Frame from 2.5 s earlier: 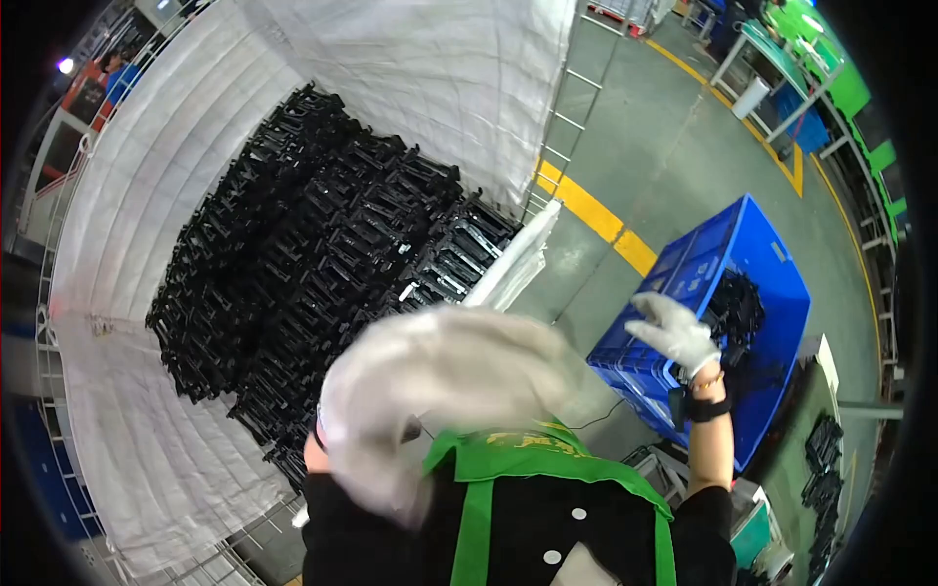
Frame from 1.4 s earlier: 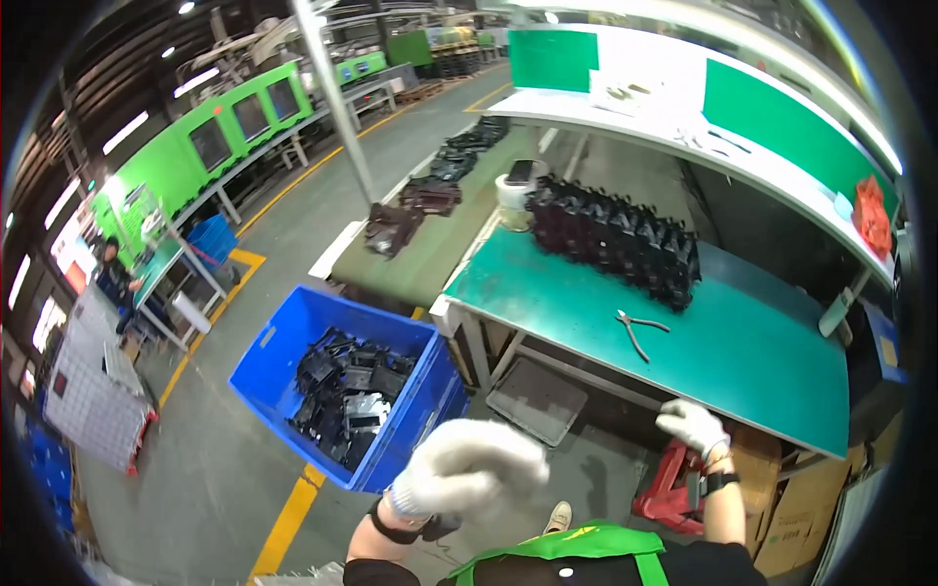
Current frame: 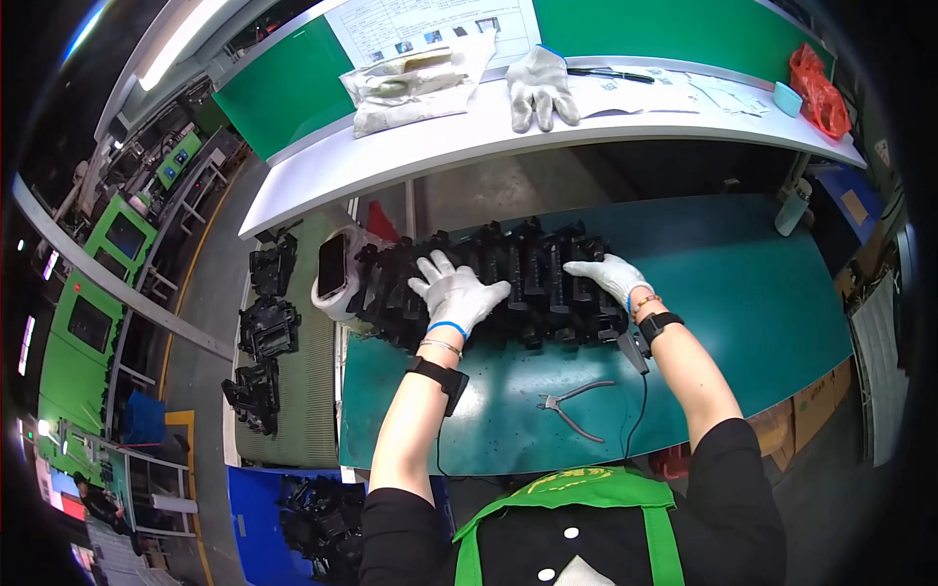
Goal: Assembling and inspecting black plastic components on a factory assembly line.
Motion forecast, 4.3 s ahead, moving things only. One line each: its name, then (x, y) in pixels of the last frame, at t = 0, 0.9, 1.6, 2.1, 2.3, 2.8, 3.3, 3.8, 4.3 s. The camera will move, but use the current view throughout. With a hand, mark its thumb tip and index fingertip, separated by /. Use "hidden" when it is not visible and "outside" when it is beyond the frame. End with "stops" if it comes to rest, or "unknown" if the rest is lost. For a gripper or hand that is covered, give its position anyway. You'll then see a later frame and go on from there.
row of stacked black plastic frames: (528, 286) (515, 287) (509, 283) (499, 286) (508, 280) (522, 274) (526, 271) (529, 281) (497, 335)
left hand: (497, 286)/(459, 277) (480, 289)/(456, 280) (496, 285)/(445, 264) (435, 290)/(400, 282) (453, 289)/(435, 283) (455, 276)/(454, 282) (458, 276)/(461, 280) (460, 293)/(466, 297) (447, 329)/(447, 323)
right hand: (570, 266)/(585, 265) (563, 271)/(570, 271) (568, 267)/(568, 267) (565, 266)/(572, 269) (576, 263)/(581, 268) (582, 264)/(591, 267) (578, 266)/(586, 278) (580, 268)/(584, 276) (609, 285)/(604, 273)

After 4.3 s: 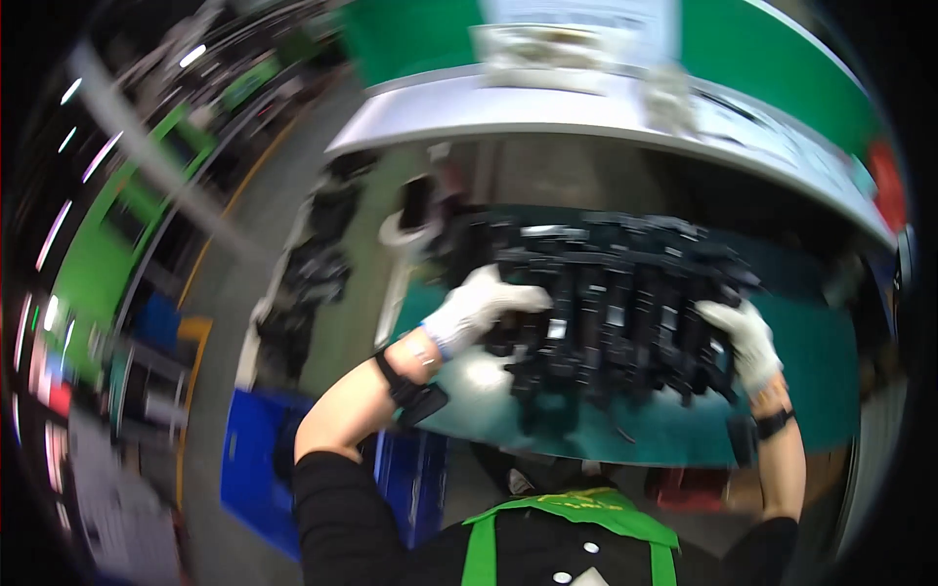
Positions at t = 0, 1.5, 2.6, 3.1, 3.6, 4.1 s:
row of stacked black plastic frames: (616, 315) outside outside outside outside outside
left hand: (543, 301)/(541, 295) outside outside outside unknown
right hand: (703, 307)/(700, 295) outside outside outside outside unknown

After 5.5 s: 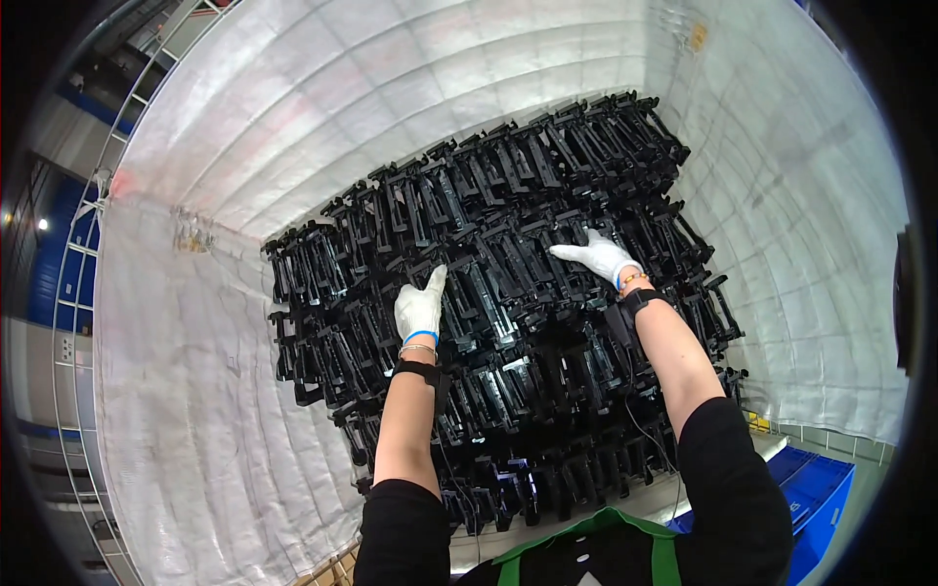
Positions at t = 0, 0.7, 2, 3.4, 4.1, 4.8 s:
row of stacked black plastic frames: (516, 278) (538, 272) (509, 282) stops
left hand: (443, 265)/(415, 293) (494, 309)/(460, 280) (390, 353)/(336, 348) (350, 329)/(319, 332) (419, 400)/(386, 389) (471, 408)/(440, 391)
right hand: (555, 245)/(590, 232) (575, 267)/(604, 242) (579, 261)/(596, 230) (603, 245)/(601, 236) (589, 264)/(593, 241) (601, 253)/(607, 236)

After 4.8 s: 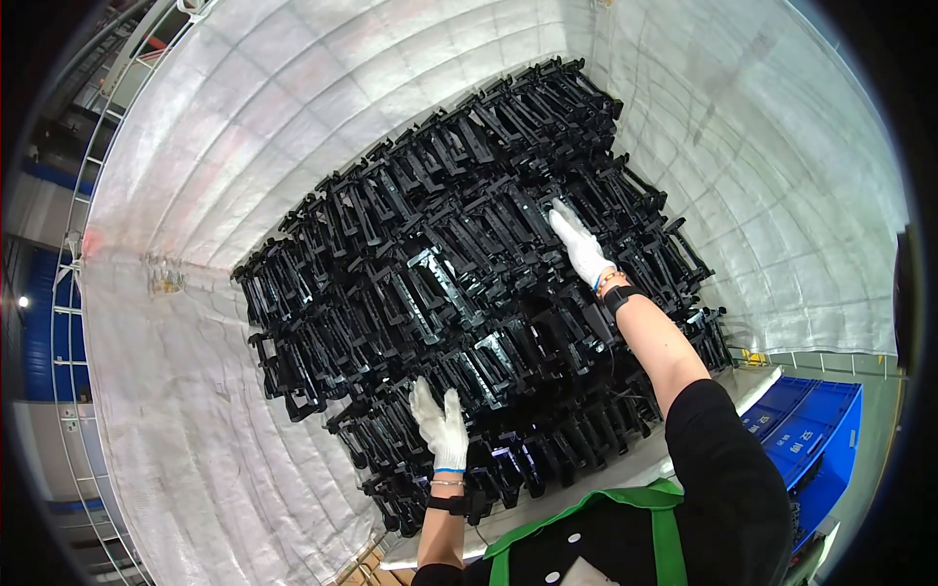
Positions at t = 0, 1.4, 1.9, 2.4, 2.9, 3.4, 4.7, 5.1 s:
left hand: (452, 391)/(420, 380) (656, 516)/(676, 480) (694, 542)/(715, 525) outside/(785, 568) outside/(790, 566) unknown
right hand: (549, 217)/(555, 200) (660, 537)/(669, 530) outside outside outside outside outside outside

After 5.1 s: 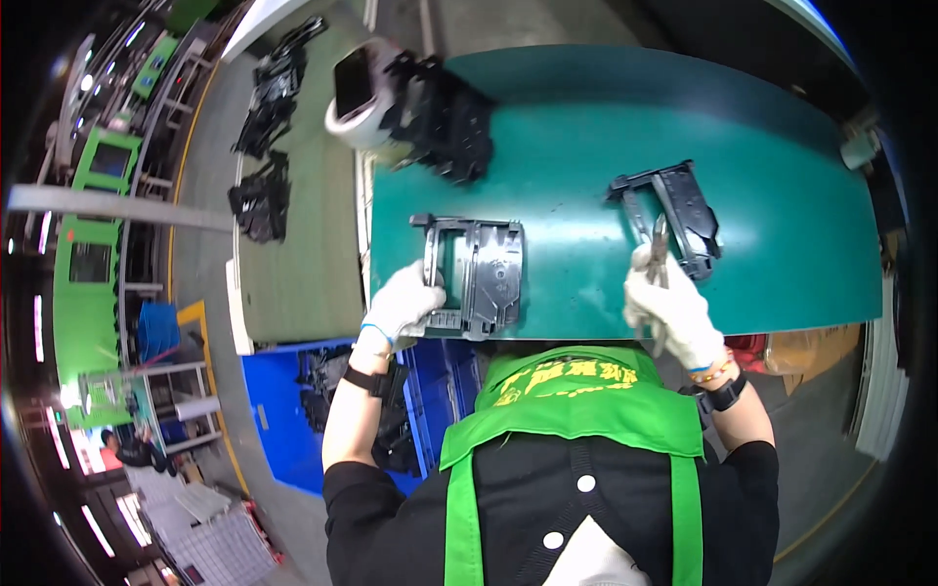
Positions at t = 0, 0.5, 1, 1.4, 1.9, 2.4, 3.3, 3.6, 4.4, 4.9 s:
metal cutting pliers: (658, 256) (491, 276) (486, 263) (441, 228) (453, 213) (508, 250) (655, 254) (671, 245) (536, 132) (513, 156)
black plastic frame: (472, 275) (443, 282) (442, 276) (396, 263) (417, 243) (447, 262) (520, 234) (529, 165) (488, 124) (488, 124)
black plastic frame: (670, 217) (670, 217) (670, 217) (670, 217) (670, 217) (670, 217) (670, 214) (672, 207) (529, 107) (519, 131)
black plastic frame: (261, 198) (261, 198) (261, 198) (261, 198) (261, 198) (261, 198) (261, 198) (261, 198) (261, 198) (257, 224)
left hand: (433, 290)/(429, 279) (416, 287)/(400, 278) (418, 281)/(408, 270) (411, 282)/(414, 255) (444, 274)/(428, 247) (504, 287)/(480, 236) (511, 284)/(501, 210) (517, 172)/(511, 119) (324, 205)/(318, 202) (288, 239)/(272, 220)
right hand: (632, 281)/(632, 267) (527, 277)/(523, 249) (529, 274)/(534, 250) (490, 247)/(489, 206) (487, 236)/(501, 215) (515, 268)/(523, 282) (677, 278)/(662, 245) (683, 269)/(665, 234) (544, 165)/(548, 122) (533, 190)/(538, 140)

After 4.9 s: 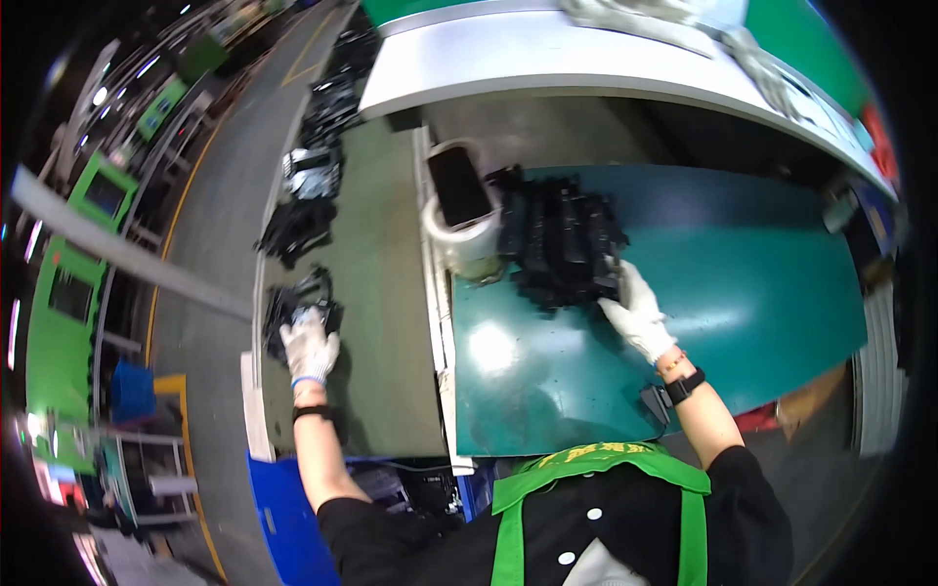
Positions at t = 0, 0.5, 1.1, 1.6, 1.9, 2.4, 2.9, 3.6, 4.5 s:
metal cutting pliers: (616, 278) (633, 277) (648, 273) (594, 353) (657, 347) (694, 348) (712, 321) (707, 327) (751, 332)
black plastic frame: (299, 311) (293, 305) (296, 328) (508, 397) (609, 396) (539, 374) stops
black plastic frame: hidden (305, 320) (321, 341) (532, 356) (615, 345) (642, 375) (637, 376) (637, 376) (691, 294)
left hand: (332, 332)/(312, 308) (313, 277)/(297, 273) (334, 302)/(313, 303) (480, 326)/(490, 342) (588, 356)/(595, 359) (552, 349)/(525, 337) (613, 363)/(612, 337) (624, 357)/(643, 328) (674, 307)/(668, 302)
right hand: (607, 303)/(613, 257) (623, 303)/(626, 256) (633, 304)/(640, 260) (581, 387)/(574, 335) (640, 367)/(635, 333) (686, 361)/(687, 331) (725, 339)/(710, 309) (727, 339)/(697, 318) (745, 342)/(763, 315)

